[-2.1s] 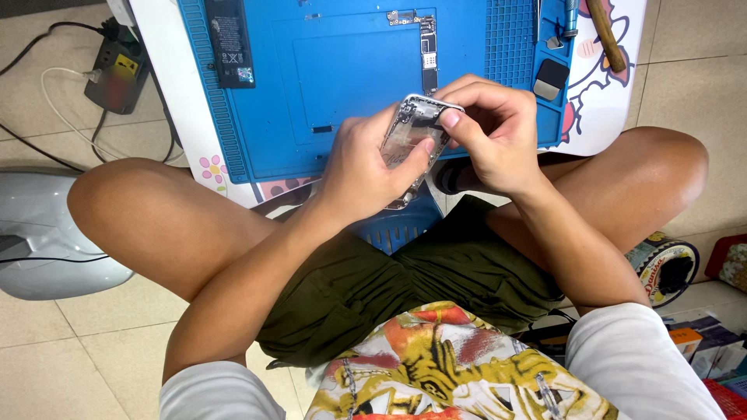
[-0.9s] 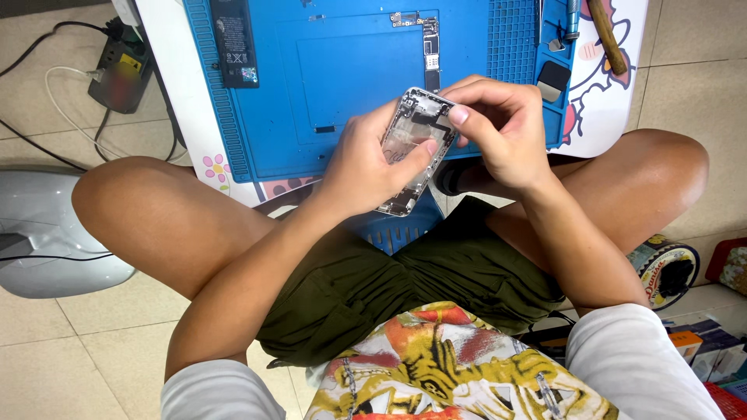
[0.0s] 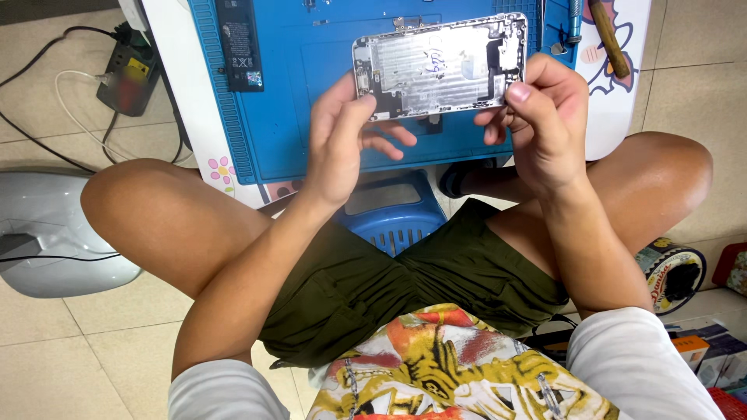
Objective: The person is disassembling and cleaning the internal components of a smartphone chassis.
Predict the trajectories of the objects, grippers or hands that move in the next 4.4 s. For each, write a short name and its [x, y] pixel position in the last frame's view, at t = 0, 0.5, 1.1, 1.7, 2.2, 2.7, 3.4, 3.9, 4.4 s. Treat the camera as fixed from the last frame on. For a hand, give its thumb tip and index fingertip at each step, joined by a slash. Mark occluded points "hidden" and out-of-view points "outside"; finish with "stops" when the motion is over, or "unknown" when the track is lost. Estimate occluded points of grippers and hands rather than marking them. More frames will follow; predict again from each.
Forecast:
silver smartphone chassis: [441, 68] [440, 69] [439, 76] [430, 76] [424, 74] [410, 82] [419, 90] [445, 123] [447, 130]
left hand: [371, 100]/[396, 74] [393, 104]/[403, 88] [387, 99]/[392, 97] [379, 109]/[390, 93] [368, 92]/[388, 83] [358, 92]/[390, 101] [362, 92]/[392, 108] [382, 98]/[407, 109] [391, 108]/[409, 114]
right hand: [510, 84]/[517, 102] [512, 84]/[518, 114] [501, 95]/[508, 121] [489, 93]/[498, 116] [474, 97]/[488, 129] [460, 118]/[461, 150] [462, 126]/[465, 156] [465, 212]/[462, 211] [453, 230]/[468, 216]

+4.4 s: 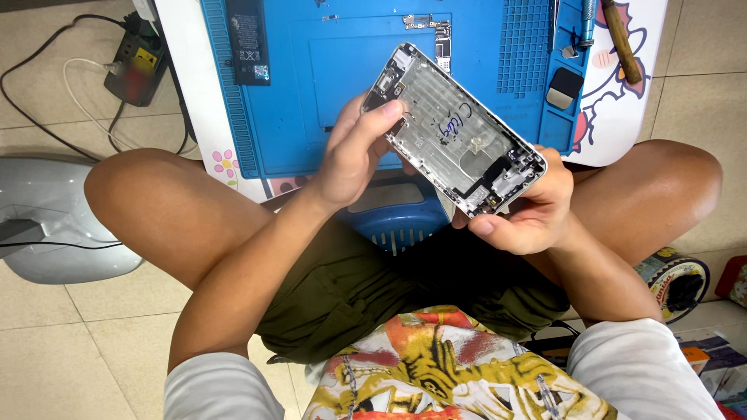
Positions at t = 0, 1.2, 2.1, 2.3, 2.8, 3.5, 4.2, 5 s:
silver smartphone chassis: [455, 131] [374, 101] [418, 128] [425, 130] [430, 146] [430, 154] [434, 151] [431, 158]
curved metal tweezers: [554, 23] [554, 23] [564, 34] [511, 100] [468, 126] [467, 133] [459, 138] [459, 141]
left hand: [399, 107]/[417, 113] [372, 84]/[400, 74] [411, 108]/[447, 105] [413, 108]/[443, 99] [423, 120]/[426, 141] [423, 141]/[436, 135] [415, 125]/[439, 110] [413, 138]/[432, 125]
right hand: [457, 232]/[473, 219] [491, 99]/[469, 125] [570, 49]/[559, 40] [524, 105]/[497, 96] [462, 123]/[463, 112] [455, 130]/[462, 118] [448, 131]/[461, 123] [443, 138]/[454, 129]

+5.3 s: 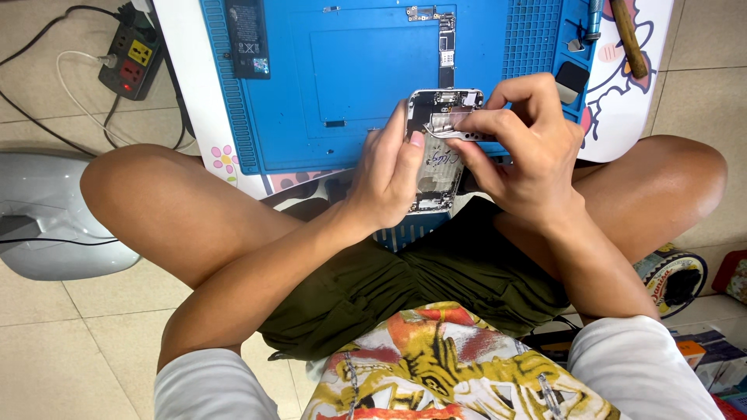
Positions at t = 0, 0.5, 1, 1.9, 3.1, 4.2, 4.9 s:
curved metal tweezers: [466, 135] [473, 127] [473, 127] [469, 140] [475, 127] [468, 134] [475, 122]
left hand: [420, 131]/[440, 109] [433, 135]/[448, 133] [434, 134]/[453, 127] [428, 133]/[449, 114] [433, 121]/[436, 131] [418, 128]/[429, 136] [435, 125]/[441, 108]
right hand: [451, 132]/[464, 118] [461, 118]/[469, 116] [463, 118]/[470, 118] [457, 129]/[459, 121] [464, 112]/[468, 111] [458, 124]/[463, 123] [462, 111]/[466, 109]

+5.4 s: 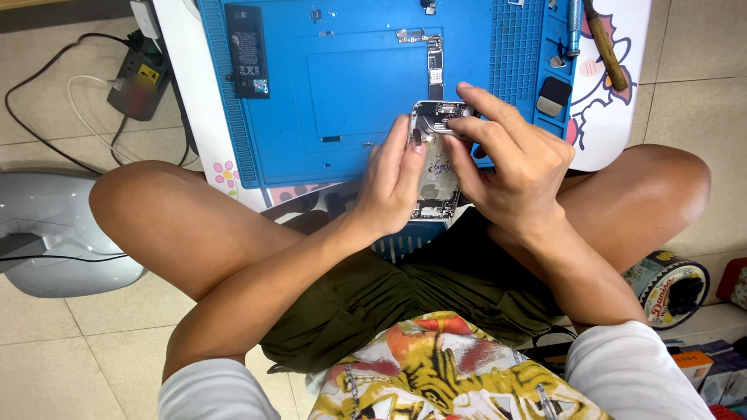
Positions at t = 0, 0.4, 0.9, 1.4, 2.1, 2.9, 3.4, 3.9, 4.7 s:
silver smartphone chassis: [438, 160] [434, 160] [426, 152] [427, 148] [427, 152] [424, 152] [429, 156] stops
curved metal tweezers: [460, 135] [456, 141] [453, 144] [476, 125] [476, 127] [469, 133] [462, 136] stops
left hand: [419, 141]/[431, 144] [414, 143]/[430, 140] [406, 133]/[415, 136] [409, 126]/[416, 122] [426, 133]/[420, 121] [425, 133]/[421, 118] [428, 136]/[425, 117] stops
right hand: [450, 125]/[453, 123] [444, 131]/[449, 130] [448, 135]/[456, 137] [466, 119]/[471, 116] [467, 120]/[470, 121] [462, 125]/[462, 114] [456, 128]/[456, 117] stops

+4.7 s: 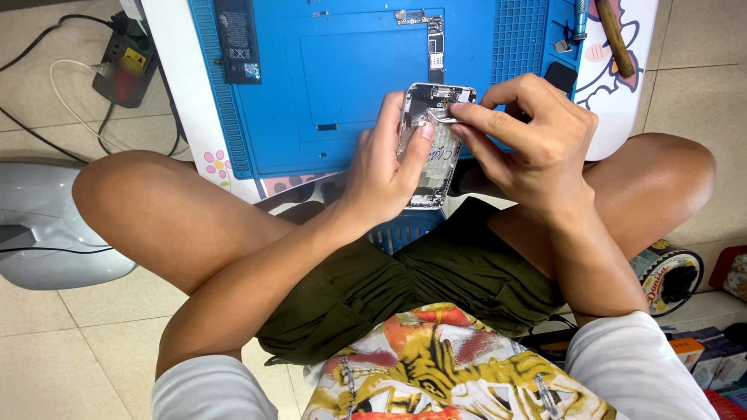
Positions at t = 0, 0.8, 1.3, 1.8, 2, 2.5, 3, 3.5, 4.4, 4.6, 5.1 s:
curved metal tweezers: [465, 123] [459, 124] [456, 122] [451, 128] [450, 129] [450, 130] [449, 130] [449, 129] [445, 125] [445, 127] [446, 138]
left hand: [429, 125]/[428, 108] [430, 131]/[424, 108] [417, 124]/[419, 111] [409, 126]/[411, 122] [409, 127]/[411, 119] [412, 131]/[414, 124] [409, 126]/[414, 121] [414, 127]/[418, 123] [411, 122]/[415, 121] [410, 121]/[414, 124] [408, 133]/[413, 124]
right hand: [459, 110]/[456, 106] [447, 120]/[449, 108] [443, 116]/[448, 110] [436, 121]/[441, 116] [435, 122]/[439, 114] [437, 122]/[440, 118] [435, 121]/[438, 119] [436, 119]/[440, 113] [433, 115]/[442, 113] [432, 117]/[440, 113] [436, 125]/[437, 120]

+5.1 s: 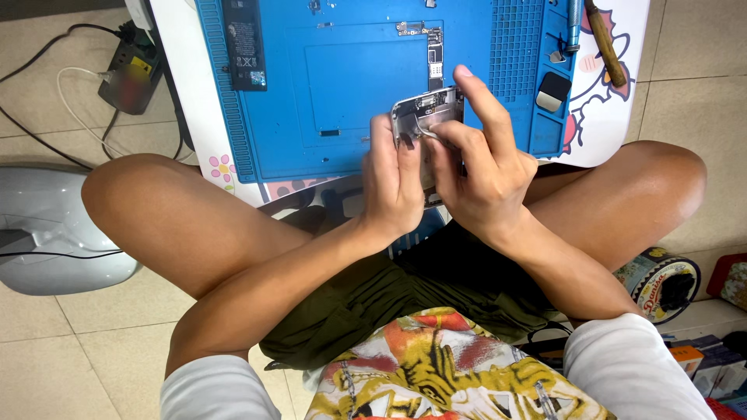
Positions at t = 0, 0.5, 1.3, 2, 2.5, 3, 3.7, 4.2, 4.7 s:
silver smartphone chassis: [432, 146] [454, 138] [464, 126] [465, 133] [460, 135] [459, 138] [452, 148] [450, 155] [450, 157]
curved metal tweezers: [446, 144] [464, 135] [451, 146] [464, 138] [471, 132] [471, 132] [464, 134] [462, 128] [467, 121]
left hand: [409, 139]/[414, 131] [418, 144]/[434, 122] [405, 121]/[427, 89] [420, 125]/[437, 101] [419, 124]/[432, 85] [416, 118]/[432, 76] [413, 114]/[439, 80] [411, 116]/[440, 77] [409, 119]/[438, 81]
right hand: [436, 131]/[437, 127] [459, 112]/[453, 111] [440, 135]/[445, 130] [452, 129]/[463, 126] [460, 120]/[466, 115] [461, 128]/[463, 112] [452, 136]/[457, 111] [457, 133]/[455, 117] [466, 122]/[464, 117]

